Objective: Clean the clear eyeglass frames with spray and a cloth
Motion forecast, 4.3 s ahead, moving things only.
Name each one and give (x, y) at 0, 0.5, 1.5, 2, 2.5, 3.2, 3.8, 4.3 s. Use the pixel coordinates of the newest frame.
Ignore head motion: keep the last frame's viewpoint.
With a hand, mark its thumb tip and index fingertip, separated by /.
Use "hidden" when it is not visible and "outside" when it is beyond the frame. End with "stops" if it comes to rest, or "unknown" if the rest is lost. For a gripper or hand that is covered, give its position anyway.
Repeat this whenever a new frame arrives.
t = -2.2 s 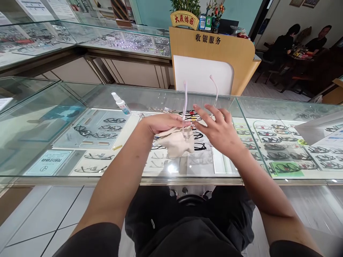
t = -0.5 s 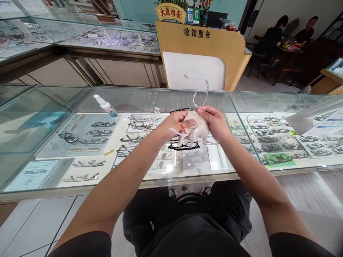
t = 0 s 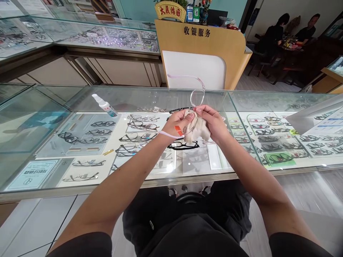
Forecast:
clear eyeglasses with red tag: (194, 107) (191, 106) (189, 120) (188, 123) (188, 122) (204, 107) (216, 97) (223, 92)
beige cleaning cloth: (197, 128) (187, 126) (183, 112) (184, 117) (184, 117) (165, 109) (85, 124) hidden
left hand: (198, 114)/(196, 118) (191, 107)/(187, 117) (186, 103)/(185, 106) (194, 113)/(186, 113) (194, 116)/(187, 114) (170, 88)/(169, 99) (90, 102)/(84, 112) unknown
right hand: (195, 110)/(196, 112) (199, 110)/(195, 112) (190, 116)/(192, 123) (188, 120)/(195, 127) (189, 119)/(195, 126) (208, 104)/(207, 111) (221, 95)/(217, 102) (224, 93)/(220, 97)

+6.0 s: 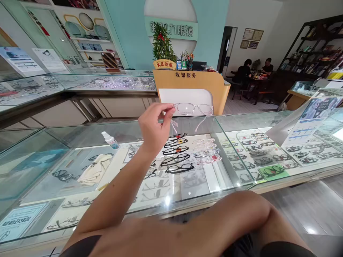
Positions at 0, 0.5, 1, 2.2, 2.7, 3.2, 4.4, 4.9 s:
clear eyeglasses with red tag: (193, 109) (188, 106) (181, 101) (179, 95) stops
left hand: (173, 110)/(174, 108) (165, 105)/(164, 103) (152, 98)/(151, 96) (170, 106)/(158, 93) (168, 104)/(160, 94) (169, 104)/(156, 93) (170, 109)/(153, 91) (171, 110)/(153, 91)

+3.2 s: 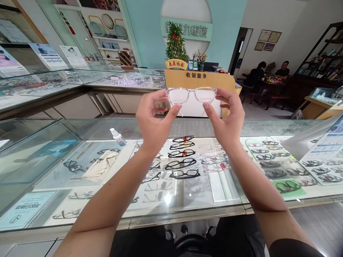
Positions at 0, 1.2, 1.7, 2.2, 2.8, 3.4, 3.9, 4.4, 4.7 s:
clear eyeglasses with red tag: (191, 95) (191, 97) (191, 97) (189, 98) (185, 99) (187, 99) (189, 99) (187, 98) (186, 99)
left hand: (181, 105)/(168, 92) (182, 111)/(166, 90) (183, 112)/(165, 90) (183, 111)/(163, 91) (184, 110)/(159, 95) (183, 109)/(163, 95) (183, 109)/(168, 98) (185, 111)/(162, 96) (184, 110)/(161, 96)
right hand: (205, 105)/(214, 90) (203, 107)/(213, 93) (202, 109)/(214, 93) (198, 110)/(211, 95) (200, 108)/(207, 97) (200, 108)/(209, 97) (200, 108)/(211, 95) (201, 108)/(208, 94) (201, 108)/(207, 94)

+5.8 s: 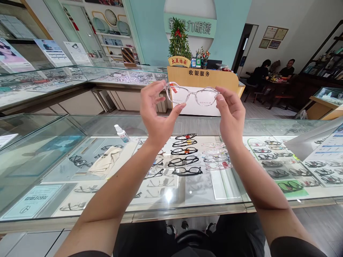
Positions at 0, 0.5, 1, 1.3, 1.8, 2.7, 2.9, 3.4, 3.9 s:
clear eyeglasses with red tag: (192, 95) (193, 95) (192, 97) (192, 97) (191, 98) (191, 101) (193, 106) (197, 109) (190, 103)
left hand: (186, 111)/(162, 85) (187, 110)/(165, 86) (186, 112)/(168, 87) (185, 112)/(169, 86) (184, 112)/(168, 86) (196, 119)/(179, 91) (201, 125)/(189, 96) (204, 119)/(189, 94) (202, 114)/(200, 118)
right hand: (218, 97)/(214, 90) (219, 96)/(215, 90) (214, 99)/(210, 94) (214, 98)/(211, 96) (213, 100)/(210, 97) (205, 109)/(204, 104) (201, 114)/(200, 114) (202, 115)/(202, 117) (198, 112)/(196, 113)

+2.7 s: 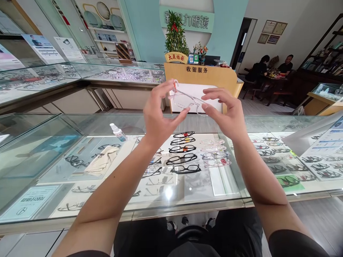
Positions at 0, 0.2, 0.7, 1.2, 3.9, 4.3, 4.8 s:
clear eyeglasses with red tag: (189, 99) (190, 104) (195, 107) (187, 100) (209, 137) stops
clear eyeglasses with green tag and pink tips: (212, 141) (212, 141) (212, 141) (212, 141) (216, 128) (198, 91) (203, 95)
left hand: (193, 116)/(175, 87) (198, 123)/(186, 93) (201, 116)/(185, 91) (199, 111)/(197, 116) unknown
right hand: (202, 106)/(201, 101) (198, 111)/(197, 111) (199, 112)/(199, 115) (195, 110)/(193, 111) (221, 123)/(240, 129) (209, 111)/(216, 104) (204, 109)/(213, 101)

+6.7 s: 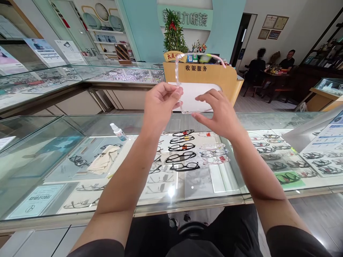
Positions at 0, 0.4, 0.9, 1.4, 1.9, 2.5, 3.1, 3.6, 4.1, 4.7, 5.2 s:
clear eyeglasses with green tag and pink tips: (180, 84) (193, 93) (203, 90) (210, 85) (212, 89) (204, 97) (196, 103) (199, 99) (204, 95) (206, 94) (203, 96)
small white spray bottle: (118, 132) (118, 132) (127, 125) (142, 113) (174, 89) (168, 105) (175, 106) (178, 107) (185, 109) (131, 100) (131, 113)
left hand: (187, 88)/(179, 94) (201, 99)/(193, 103) (120, 120)/(108, 116) unknown
right hand: (192, 113)/(193, 104) (190, 111)/(187, 101) (201, 104)/(198, 93) (207, 100)/(202, 91) (206, 98)/(204, 97) (201, 102)/(192, 103) (195, 109)/(187, 114) (198, 102)/(190, 104) (202, 96)/(194, 98) (204, 95)/(195, 97) (202, 98)/(194, 98)

